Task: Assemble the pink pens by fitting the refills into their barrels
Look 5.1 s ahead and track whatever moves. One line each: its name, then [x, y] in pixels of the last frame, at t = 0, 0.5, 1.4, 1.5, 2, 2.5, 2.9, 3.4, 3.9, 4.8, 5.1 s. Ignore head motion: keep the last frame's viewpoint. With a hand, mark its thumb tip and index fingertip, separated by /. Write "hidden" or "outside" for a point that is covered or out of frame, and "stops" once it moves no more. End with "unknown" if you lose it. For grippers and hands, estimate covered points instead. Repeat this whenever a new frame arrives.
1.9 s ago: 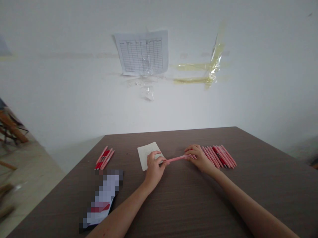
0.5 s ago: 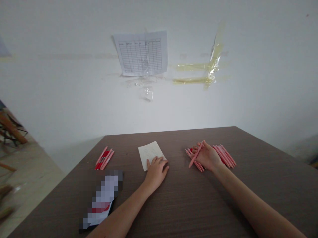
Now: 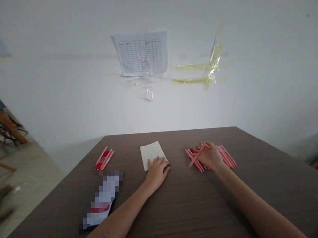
pink pen: [197, 155] [198, 155] [199, 156] [198, 155] [189, 148] [188, 155] [189, 158] [189, 158] [190, 157] stops
small sheet of paper: [153, 155] [153, 155] [159, 156] [158, 156] [166, 159] [170, 163] [173, 163] stops
left hand: [169, 167]/[170, 164] [164, 163]/[165, 158] [160, 162]/[160, 158] [159, 163]/[159, 159] [167, 168]/[168, 162] [171, 171]/[171, 165] [173, 173]/[172, 164] stops
right hand: [203, 143]/[205, 146] [204, 142]/[205, 146] [200, 144]/[198, 142] [201, 143]/[197, 142] [193, 145]/[191, 147] [184, 157]/[183, 157] [184, 158]/[184, 160] [185, 158]/[185, 161] [185, 158]/[185, 161] [187, 157]/[187, 159] [186, 156]/[187, 158]

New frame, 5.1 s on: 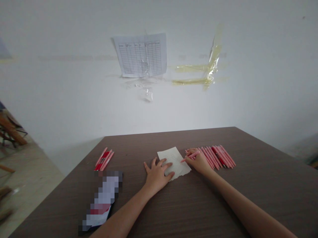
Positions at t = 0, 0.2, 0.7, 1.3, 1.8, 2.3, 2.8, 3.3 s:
pink pen: [191, 156] [193, 153] [202, 148] [204, 149] [205, 150] [200, 150] [207, 143] [217, 151]
right hand: [186, 156]/[186, 158] [188, 149]/[187, 155] [203, 140]/[200, 146] [215, 136]/[207, 146] [211, 140]/[209, 147] [201, 143]/[199, 143] [204, 144]/[203, 141] [213, 149]/[213, 147]

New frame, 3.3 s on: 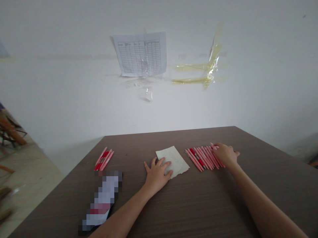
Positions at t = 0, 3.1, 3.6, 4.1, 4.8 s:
small sheet of paper: [172, 162] [143, 157] stops
pink pen: [107, 161] [107, 161] [110, 159] [135, 161] [171, 163]
left hand: [172, 171]/[171, 163] [104, 164]/[100, 163] [106, 163]/[102, 163] unknown
right hand: [213, 148]/[213, 146] [198, 149]/[198, 149] [199, 149]/[199, 150] [197, 149]/[198, 150] [185, 157]/[182, 153]

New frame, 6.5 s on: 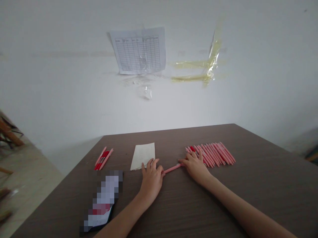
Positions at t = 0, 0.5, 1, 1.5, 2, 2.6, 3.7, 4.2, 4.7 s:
left hand: [161, 173]/[162, 173] [161, 172]/[162, 172] [161, 168]/[162, 168] [158, 169]/[163, 172] [159, 169]/[162, 173] [162, 166]/[162, 167] stops

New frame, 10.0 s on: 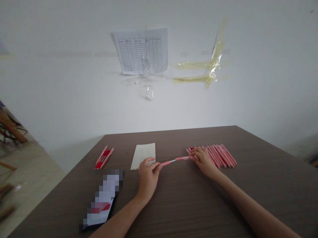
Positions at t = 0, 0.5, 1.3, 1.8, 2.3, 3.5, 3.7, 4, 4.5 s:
pink pen: [184, 158] [188, 155] [187, 157] [184, 164] [182, 165] [184, 164] [183, 164] [185, 160] [186, 167]
left hand: [161, 164]/[161, 164] [160, 164]/[159, 163] [160, 170]/[160, 169] [163, 170]/[164, 166] [165, 172]/[168, 170] [164, 171]/[168, 168] [164, 171]/[168, 168] [165, 172]/[168, 169] [163, 168]/[164, 165]
right hand: [190, 156]/[189, 158] [194, 153]/[193, 155] [193, 155]/[192, 156] [189, 160]/[188, 160] [188, 162]/[188, 161] [189, 160]/[188, 159] [189, 160]/[188, 160] [191, 157]/[190, 156] [191, 161]/[190, 162]

